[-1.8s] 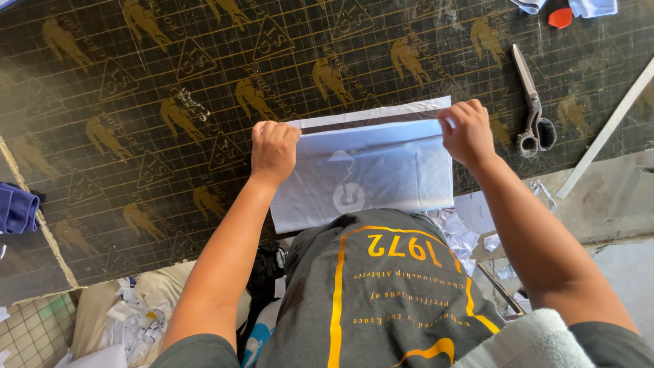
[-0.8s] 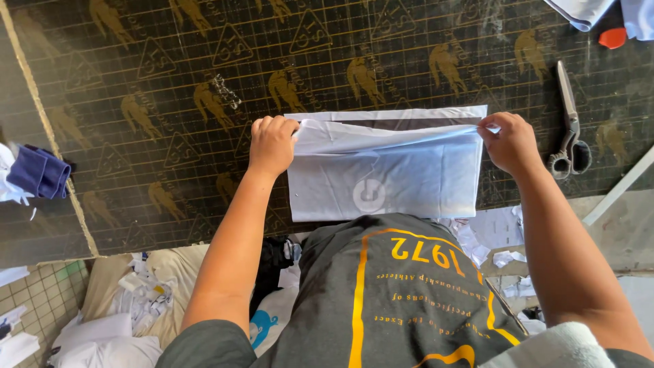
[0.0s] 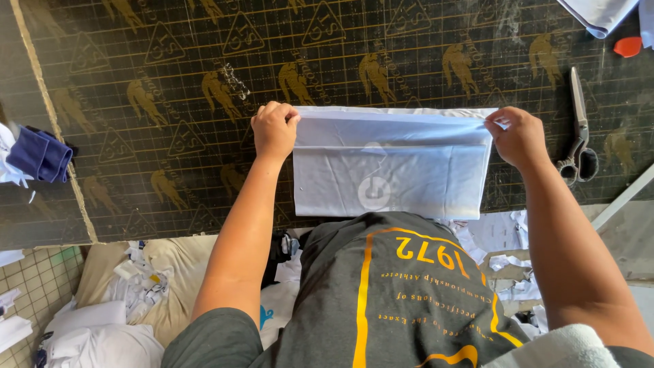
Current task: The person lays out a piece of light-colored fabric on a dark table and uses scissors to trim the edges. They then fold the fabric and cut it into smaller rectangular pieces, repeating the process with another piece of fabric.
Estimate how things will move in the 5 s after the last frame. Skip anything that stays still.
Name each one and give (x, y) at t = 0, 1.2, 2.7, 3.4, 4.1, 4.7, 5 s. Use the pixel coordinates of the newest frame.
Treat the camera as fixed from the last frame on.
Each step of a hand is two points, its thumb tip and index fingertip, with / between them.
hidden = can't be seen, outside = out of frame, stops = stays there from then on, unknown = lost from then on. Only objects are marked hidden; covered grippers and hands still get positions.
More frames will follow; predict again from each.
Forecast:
folded white fabric with round logo: (389, 164) (385, 152) (368, 147) (383, 146) (368, 104) stops
tailor's scissors: (580, 131) (580, 131) (580, 131) (580, 131) (577, 132) (491, 247) (475, 236)
left hand: (297, 118)/(296, 119) (306, 105)/(295, 101) (307, 104)/(299, 100) (359, 129)/(338, 104) (410, 150)/(406, 104) (428, 178)/(426, 137) (429, 186)/(419, 142)
right hand: (486, 122)/(488, 122) (453, 140)/(458, 135) (335, 84)/(331, 69) (462, 152)/(470, 146) (564, 170)/(582, 159) (482, 271)/(491, 270) (471, 268)/(478, 263)

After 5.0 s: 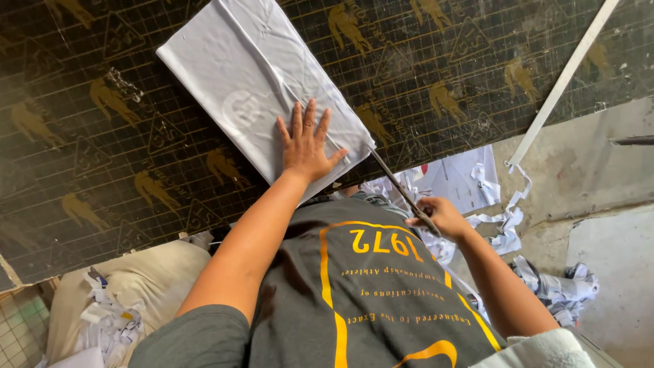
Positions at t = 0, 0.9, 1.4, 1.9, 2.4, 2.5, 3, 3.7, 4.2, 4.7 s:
folded white fabric with round logo: (263, 87) (263, 89) (263, 87) (259, 79) (253, 76) (255, 75) (254, 77) (249, 79) (250, 76) (308, 67)
tailor's scissors: (404, 192) (387, 174) (371, 154) (350, 123) (324, 91) (314, 79) (285, 45) (266, 16) (363, 113) (449, 233)
narrow white fabric strip: hidden hidden hidden hidden hidden hidden (332, 88) (332, 88) (360, 78) hidden
left hand: (347, 152)/(327, 110) (347, 151)/(319, 107) (345, 154)/(316, 108) (343, 153)/(315, 106) (343, 152)/(314, 105) (344, 151)/(314, 104) (343, 151)/(313, 104) (342, 150)/(311, 104) (342, 148)/(314, 104) (368, 135)/(349, 82)
right hand: (407, 225)/(416, 219) (385, 209)/(401, 202) (373, 190)/(388, 180) (357, 163)/(368, 156) (330, 134)/(350, 128) (325, 122)/(339, 117) (307, 92)/(319, 90) (290, 70)/(304, 63) (359, 141)/(381, 140) (418, 249)/(426, 259)

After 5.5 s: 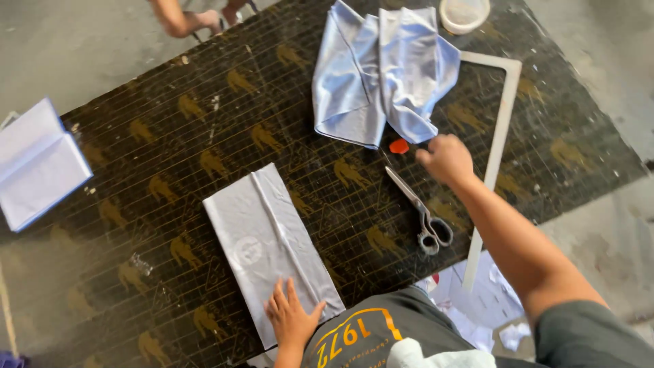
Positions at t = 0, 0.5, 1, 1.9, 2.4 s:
folded white fabric with round logo: (269, 250) (266, 241) (257, 231) (250, 228) (253, 235)
tailor's scissors: (422, 213) (422, 213) (422, 213) (422, 213) (437, 208)
light blue satin shorts: (383, 74) (343, 99) (301, 274) (295, 278) (308, 274)
L-shaped metal ruler: (501, 133) (501, 133) (501, 133) (440, 88) (456, 93)
left hand: (325, 304)/(289, 279) (280, 296)/(284, 309) (316, 272)/(307, 269) (316, 270)/(311, 271) (310, 272)/(300, 269)
right hand: (420, 153)/(439, 160) (328, 163)/(321, 161) (444, 223)/(456, 228) (490, 208)/(494, 186) (421, 228)/(420, 208)

